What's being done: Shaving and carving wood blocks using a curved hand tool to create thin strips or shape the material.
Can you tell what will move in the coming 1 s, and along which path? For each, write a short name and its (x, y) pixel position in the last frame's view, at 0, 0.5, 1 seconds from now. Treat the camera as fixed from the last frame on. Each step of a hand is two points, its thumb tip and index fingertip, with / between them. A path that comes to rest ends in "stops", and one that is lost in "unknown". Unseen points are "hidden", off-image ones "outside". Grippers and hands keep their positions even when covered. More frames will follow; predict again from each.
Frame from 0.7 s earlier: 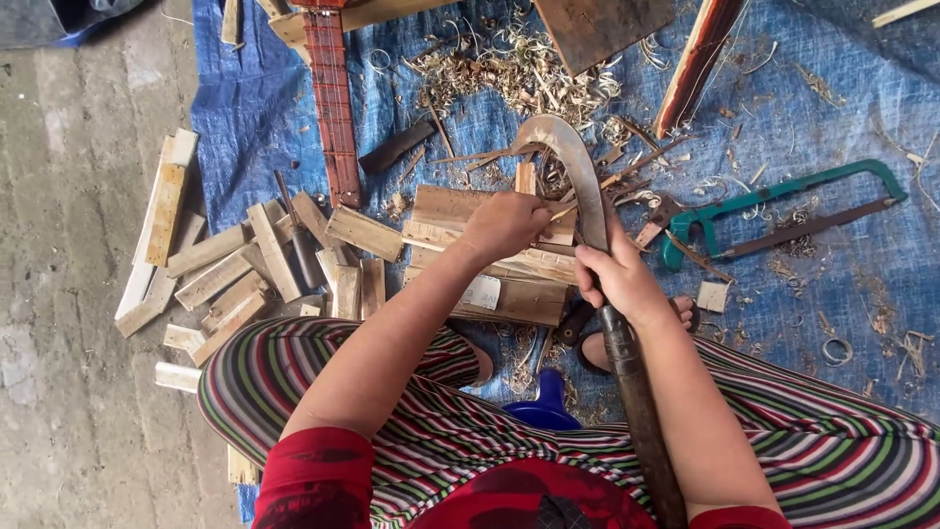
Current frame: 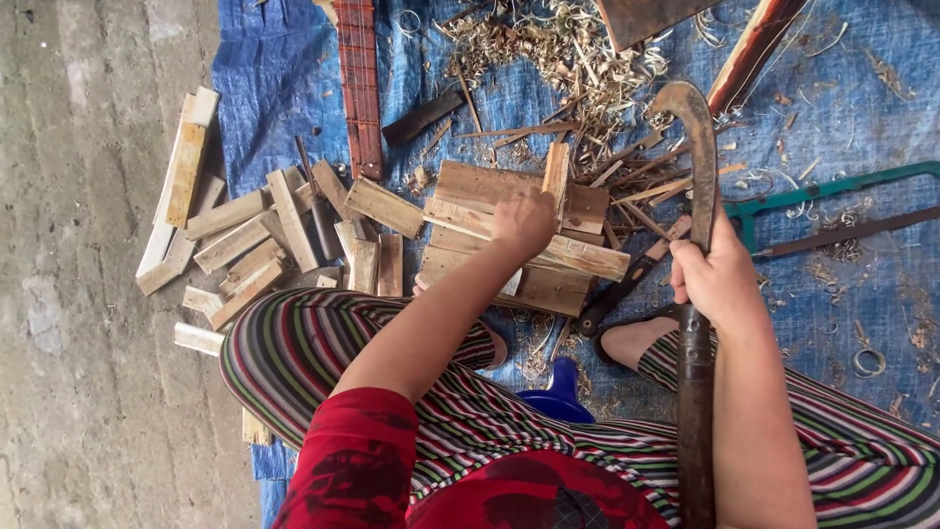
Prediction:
curved billhook knife with long handle: (699, 287) (725, 300) (719, 310)
left hand: (551, 220)/(539, 213) (556, 198)/(540, 181) (550, 190)/(551, 174)
right hand: (679, 246)/(704, 189) (710, 263)/(737, 199) (699, 259)/(731, 206)

